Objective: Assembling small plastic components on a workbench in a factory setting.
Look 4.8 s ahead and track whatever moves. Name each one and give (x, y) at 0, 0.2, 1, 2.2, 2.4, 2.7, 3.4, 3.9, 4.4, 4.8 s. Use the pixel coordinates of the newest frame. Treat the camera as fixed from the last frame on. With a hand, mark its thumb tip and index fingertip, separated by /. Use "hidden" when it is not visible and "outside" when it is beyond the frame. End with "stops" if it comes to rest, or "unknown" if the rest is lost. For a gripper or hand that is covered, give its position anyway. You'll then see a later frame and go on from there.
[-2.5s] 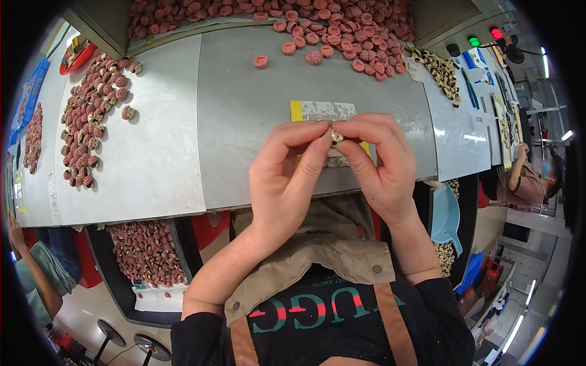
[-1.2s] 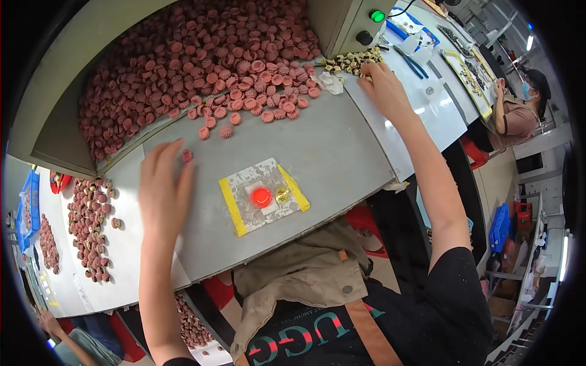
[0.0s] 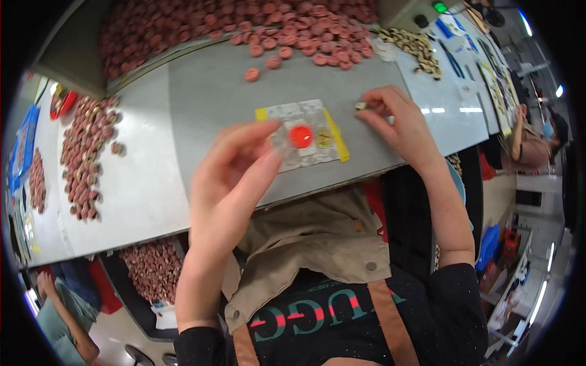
pink spiky plastic shell: (266, 146) (277, 131) (270, 135) (295, 151) (301, 157) (297, 158) hidden hidden hidden hidden
pink spiky plastic shell: (252, 75) (252, 75) (252, 75) (252, 75) (252, 75) (252, 75) (252, 75) (248, 100) (245, 134) (258, 129)
small cream and brown figure piece: (361, 106) (357, 107) (297, 136) (301, 156) (306, 159) (299, 162) hidden hidden hidden hidden
small cream and brown figure piece: hidden hidden hidden hidden hidden hidden hidden (419, 65) (391, 75) (349, 99)
left hand: (273, 162)/(272, 133) (274, 142)/(275, 113) (260, 143)/(261, 120) (285, 157)/(281, 126) (298, 170)/(271, 120) (303, 171)/(280, 125) (213, 89)/(213, 65) (217, 102)/(214, 95) (251, 135)/(254, 116) (241, 135)/(253, 110)
right hand: (365, 117)/(367, 100) (362, 115)/(362, 102) (310, 139)/(302, 129) (295, 163)/(294, 137) (296, 172)/(294, 150) (297, 168)/(301, 154) (412, 66)/(419, 59) (416, 67)/(420, 59) (395, 81)/(395, 71) (353, 108)/(347, 92)

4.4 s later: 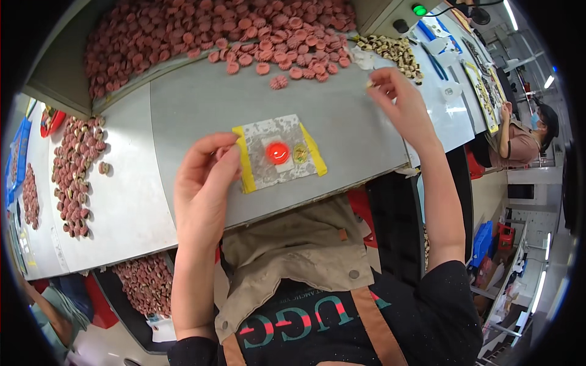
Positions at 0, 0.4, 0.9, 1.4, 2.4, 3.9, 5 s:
pink spiky plastic shell: (223, 153) (235, 147) (234, 146) (233, 142) (241, 145) (274, 170) hidden
small cream and brown figure piece: (371, 84) (326, 111) (326, 120) (312, 135) (274, 151) (282, 173) hidden
left hand: (228, 154)/(230, 134) (218, 154)/(229, 129) (210, 153)/(226, 127) (214, 154)/(224, 125) (226, 157)/(234, 131) (283, 181)/(255, 140) (137, 150)/(132, 141)
right hand: (374, 90)/(375, 80) (331, 120)/(324, 104) (329, 124)/(326, 111) (320, 140)/(314, 126) (287, 152)/(278, 144) (275, 175)/(276, 162) (400, 82)/(402, 69)

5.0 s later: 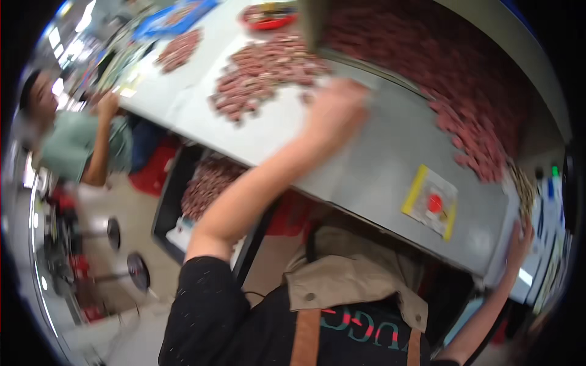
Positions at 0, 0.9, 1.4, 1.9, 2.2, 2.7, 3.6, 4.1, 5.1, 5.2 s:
left hand: (361, 111)/(363, 102) (410, 154)/(410, 151) (412, 151)/(410, 148) (409, 149)/(408, 143) (399, 146)/(401, 135) (398, 161)/(396, 147) (549, 230)/(559, 240) (549, 252)/(554, 267) unknown

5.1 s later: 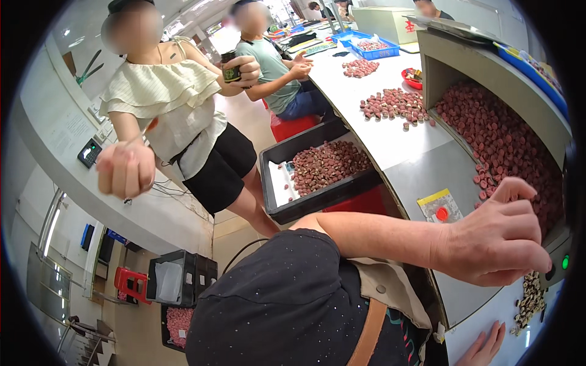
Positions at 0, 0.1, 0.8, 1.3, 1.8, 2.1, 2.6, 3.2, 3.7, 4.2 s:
left hand: (526, 258)/(533, 272) (539, 277)/(545, 285) (522, 197)/(535, 197) (520, 196)/(526, 194) (515, 179)/(521, 175) (515, 159)/(520, 158) (516, 168)/(519, 170) (520, 177)/(522, 177) (540, 216)/(543, 220) (522, 213)/(526, 223)
right hand: (485, 331)/(497, 322) (485, 343)/(498, 331) (483, 340)/(492, 332) (483, 343)/(490, 340) (488, 337)/(493, 335) (485, 340)/(492, 339) (487, 340)/(493, 337) (488, 339)/(493, 338) (493, 345)/(498, 342) (494, 336)/(501, 334)

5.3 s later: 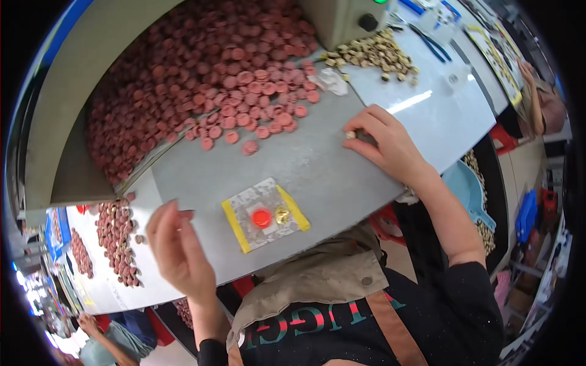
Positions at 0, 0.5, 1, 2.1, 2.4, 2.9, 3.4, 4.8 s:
pink spiky plastic shell: (184, 216) (228, 341) hidden (202, 234) (216, 223) (222, 224) (215, 230) (222, 231)
small cream and brown figure piece: (351, 135) hidden hidden (342, 141) (326, 141) (327, 146) (273, 211) (261, 213)
left hand: (184, 225)/(174, 204) (260, 255)/(258, 238) unknown
right hand: (352, 144)/(352, 131) (354, 146)/(350, 136) (369, 156)/(365, 141) (346, 151)/(344, 135) (329, 150)/(328, 134) (337, 149)/(332, 135) (284, 213)/(277, 201) (271, 220)/(263, 209)

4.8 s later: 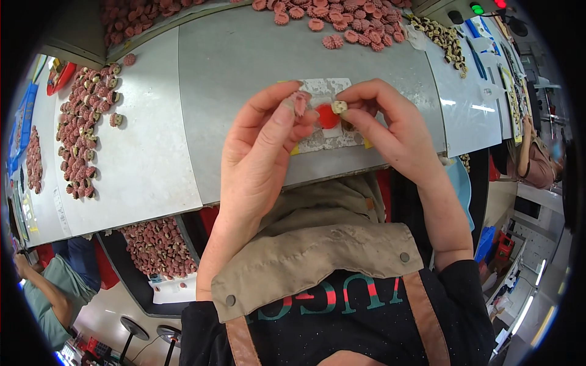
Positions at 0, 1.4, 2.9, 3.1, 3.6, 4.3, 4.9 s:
pink spiky plastic shell: (299, 102) (319, 126) hidden hidden hidden hidden hidden
small cream and brown figure piece: (339, 107) (329, 126) hidden hidden hidden hidden hidden
small cream and brown figure piece: hidden hidden (408, 93) (427, 99) hidden hidden hidden
left hand: (281, 111)/(293, 86) (326, 138)/(299, 86) (316, 39)/(318, 33) (314, 40)/(316, 35) (313, 41)/(307, 34) stops
right hand: (349, 119)/(343, 104) (319, 132)/(325, 114) (412, 97)/(409, 87) (420, 102)/(419, 92) (429, 96)/(431, 90) (431, 95)/(432, 91) (435, 98)/(433, 91)

